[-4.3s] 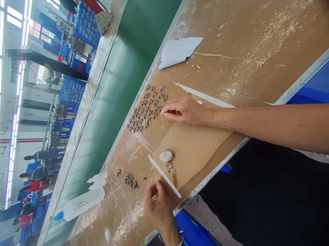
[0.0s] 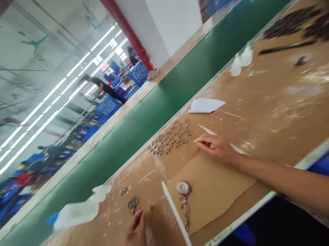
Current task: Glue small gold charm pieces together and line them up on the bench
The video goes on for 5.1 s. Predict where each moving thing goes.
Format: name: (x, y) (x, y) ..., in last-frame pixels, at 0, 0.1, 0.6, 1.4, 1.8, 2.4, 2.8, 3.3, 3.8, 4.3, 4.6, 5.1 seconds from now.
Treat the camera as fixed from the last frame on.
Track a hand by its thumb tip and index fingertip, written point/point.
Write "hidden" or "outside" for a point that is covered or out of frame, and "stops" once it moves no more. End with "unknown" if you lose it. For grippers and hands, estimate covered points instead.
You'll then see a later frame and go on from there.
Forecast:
gold and blue charm piece: hidden hidden hidden hidden hidden hidden (138, 218) (137, 215) (149, 223) (152, 218) (154, 217) (177, 188)
tiny gold cap piece: hidden hidden (152, 208) (165, 214) stops

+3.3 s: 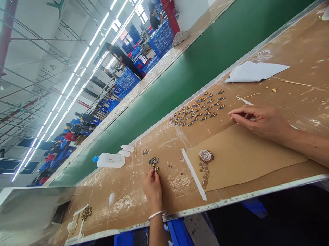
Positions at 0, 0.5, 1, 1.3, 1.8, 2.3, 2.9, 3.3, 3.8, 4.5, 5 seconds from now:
gold and blue charm piece: (156, 168) (167, 175) (170, 172) (172, 171) (200, 151) (203, 146) (206, 144) (179, 164) (181, 171) stops
left hand: (155, 173)/(156, 171) (166, 178)/(163, 176) (170, 175)/(167, 173) (172, 174)/(169, 172) (201, 152)/(194, 153) (205, 146)/(198, 149) (208, 146)/(202, 150) (181, 164)/(175, 166) (180, 172)/(176, 174) (182, 171)/(178, 173) unknown
right hand: (233, 116)/(231, 119) (234, 114)/(230, 117) (237, 113)/(231, 118) stops

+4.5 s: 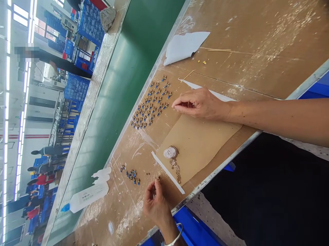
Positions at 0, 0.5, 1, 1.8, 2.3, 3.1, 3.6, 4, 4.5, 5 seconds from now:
gold and blue charm piece: (158, 178) (158, 177) (158, 177) (155, 174) (152, 187) (187, 205) (184, 207) (187, 206) (191, 204) (192, 204)
right hand: (176, 107)/(176, 111) (177, 107)/(176, 111) (177, 107)/(177, 110) (177, 106)/(177, 110) (178, 104)/(175, 109) (197, 209)/(199, 207) (195, 218)/(193, 217) (195, 215)/(196, 213) (197, 211)/(202, 211) (198, 210)/(195, 209)

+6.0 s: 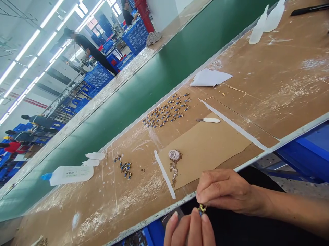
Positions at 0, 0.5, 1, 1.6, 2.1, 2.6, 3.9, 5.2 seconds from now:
gold and blue charm piece: (202, 208) (195, 204) (192, 139) (190, 101) (193, 104) stops
tiny gold cap piece: (144, 170) (144, 170) (144, 170) (144, 170) (144, 170) (144, 170) hidden (156, 176)
right hand: (206, 204)/(201, 206) (202, 200)/(198, 202) (209, 143)/(201, 142) (212, 120)/(205, 125) (212, 123)/(206, 125) (211, 127)/(207, 127) stops

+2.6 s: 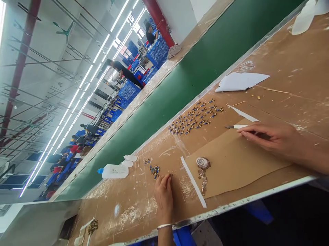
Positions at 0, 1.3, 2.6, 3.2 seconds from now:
tiny gold cap piece: (172, 175) hidden (183, 182) (185, 181)
left hand: (168, 178)/(171, 177) (180, 181)/(183, 186) (112, 230)/(115, 228) (108, 216)/(115, 209)
right hand: (245, 134)/(240, 133) (244, 134)/(240, 134) (243, 135)/(240, 136) (239, 139)/(241, 138)

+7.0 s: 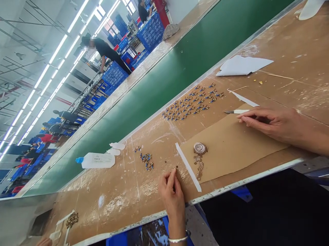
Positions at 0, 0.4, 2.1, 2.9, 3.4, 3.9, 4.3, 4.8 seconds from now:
gold and blue charm piece: hidden hidden (183, 148) (199, 139) (201, 138) (174, 163) stops
left hand: (175, 178)/(176, 169) (174, 178)/(176, 167) (183, 149)/(176, 149) (197, 139)/(196, 142) (200, 139)/(198, 143) (175, 165)/(171, 168) stops
right hand: (246, 117)/(240, 121) (247, 118)/(240, 121) (251, 110)/(241, 116) (250, 111)/(241, 116) (251, 111)/(241, 116) (254, 112)/(243, 118) stops

